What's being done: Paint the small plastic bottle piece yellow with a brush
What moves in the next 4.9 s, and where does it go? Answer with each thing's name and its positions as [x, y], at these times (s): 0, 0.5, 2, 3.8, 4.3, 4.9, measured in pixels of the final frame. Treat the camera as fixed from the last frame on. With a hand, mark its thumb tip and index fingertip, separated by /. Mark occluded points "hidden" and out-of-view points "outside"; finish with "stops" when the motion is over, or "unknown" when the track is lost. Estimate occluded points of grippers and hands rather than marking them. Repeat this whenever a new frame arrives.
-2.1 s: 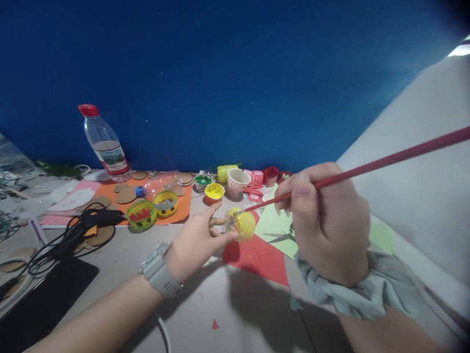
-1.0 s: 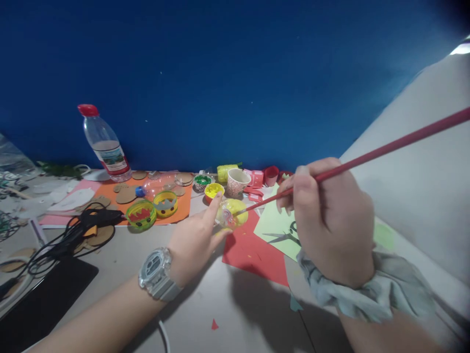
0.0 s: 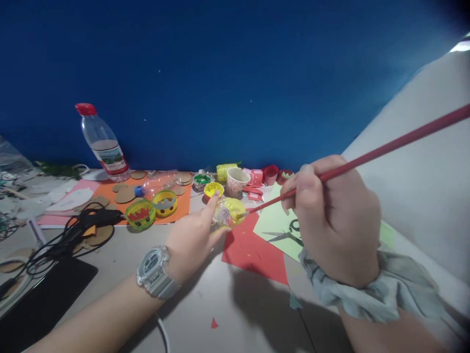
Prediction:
long red paintbrush: [349, 166] [343, 173] [338, 176] [341, 200] [348, 198] [344, 200]
small yellow-painted plastic bottle piece: [231, 211] [231, 210] [231, 213] [232, 218] stops
right hand: [300, 180]/[295, 187] [301, 182]/[297, 189] [290, 187]/[288, 193] [288, 201]/[294, 208] [298, 196]/[296, 206] [285, 205]/[281, 216]

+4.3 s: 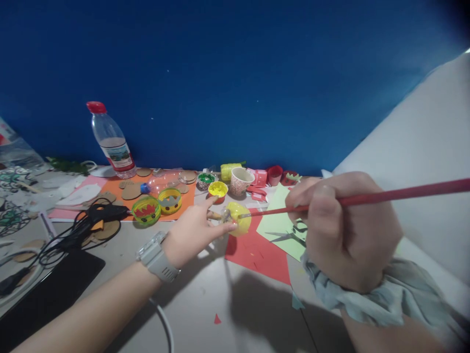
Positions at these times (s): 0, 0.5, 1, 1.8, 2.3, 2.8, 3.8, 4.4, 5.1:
long red paintbrush: [352, 200] [348, 201] [349, 205] [348, 205] [348, 205] [396, 188] [395, 247] [378, 264] [391, 249]
small yellow-painted plastic bottle piece: [237, 218] [238, 219] [238, 219] [238, 220] [238, 219] [233, 211] [244, 234] [246, 238] [250, 238]
left hand: [237, 223]/[221, 197] [237, 224]/[222, 197] [238, 224]/[223, 198] [238, 225]/[223, 198] [239, 224]/[224, 197] [231, 224]/[217, 191] [225, 240]/[241, 223] [231, 246]/[241, 220] [233, 245]/[244, 221]
right hand: [303, 197]/[300, 206] [290, 205]/[286, 215] [300, 201]/[297, 213] [297, 203]/[298, 215] [297, 202]/[298, 213] outside/[444, 187] [354, 241]/[334, 239] [361, 253]/[338, 247] [375, 242]/[348, 242]

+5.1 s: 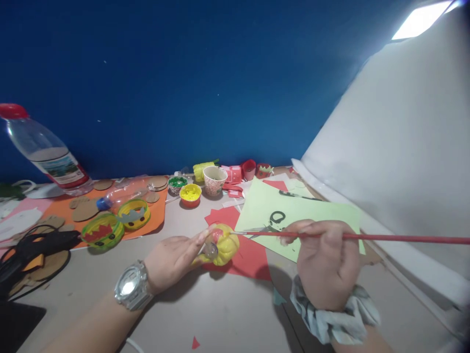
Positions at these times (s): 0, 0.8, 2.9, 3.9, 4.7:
long red paintbrush: [349, 236] [333, 214] hidden [245, 150] [347, 219]
small yellow-painted plastic bottle piece: [222, 244] [223, 245] [213, 236] [212, 237] [221, 249]
left hand: [205, 256]/[214, 226] [205, 256]/[215, 227] [205, 251]/[204, 218] [206, 253]/[205, 218] [207, 259]/[212, 227]
right hand: [334, 231]/[311, 234] [326, 209]/[307, 217] unknown

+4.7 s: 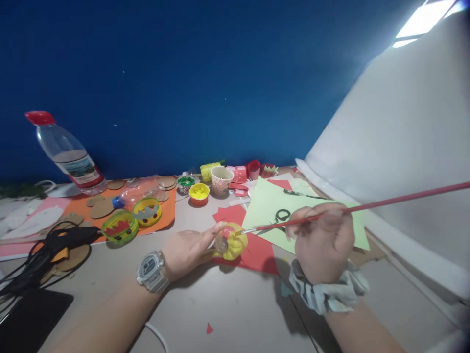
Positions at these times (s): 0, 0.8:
long red paintbrush: [349, 210] [333, 201]
right hand: [334, 209]/[313, 215] [321, 197]/[304, 206]

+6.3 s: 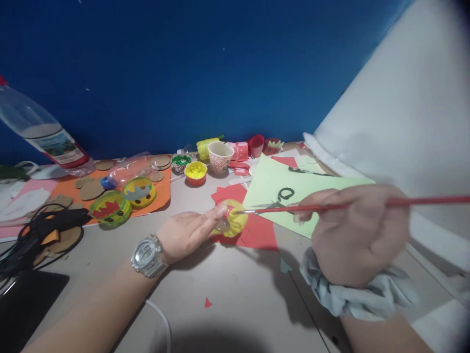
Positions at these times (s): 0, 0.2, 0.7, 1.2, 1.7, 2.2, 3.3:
long red paintbrush: [360, 205] [364, 182] [331, 171] [351, 173] [334, 172] [350, 172] [362, 178]
right hand: [360, 187]/[332, 197] [347, 174]/[323, 185] [327, 165]/[309, 179] [344, 166]/[318, 178] [334, 166]/[311, 180] [340, 166]/[317, 178] [340, 174]/[319, 186]

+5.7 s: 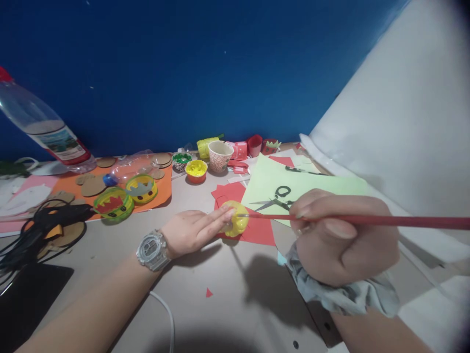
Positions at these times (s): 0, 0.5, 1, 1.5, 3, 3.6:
long red paintbrush: hidden [353, 226] [325, 160] [299, 99] [264, 97] [312, 108]
left hand: [214, 228]/[232, 211] [217, 225]/[236, 209] [213, 222]/[224, 203] [209, 220]/[223, 202] stops

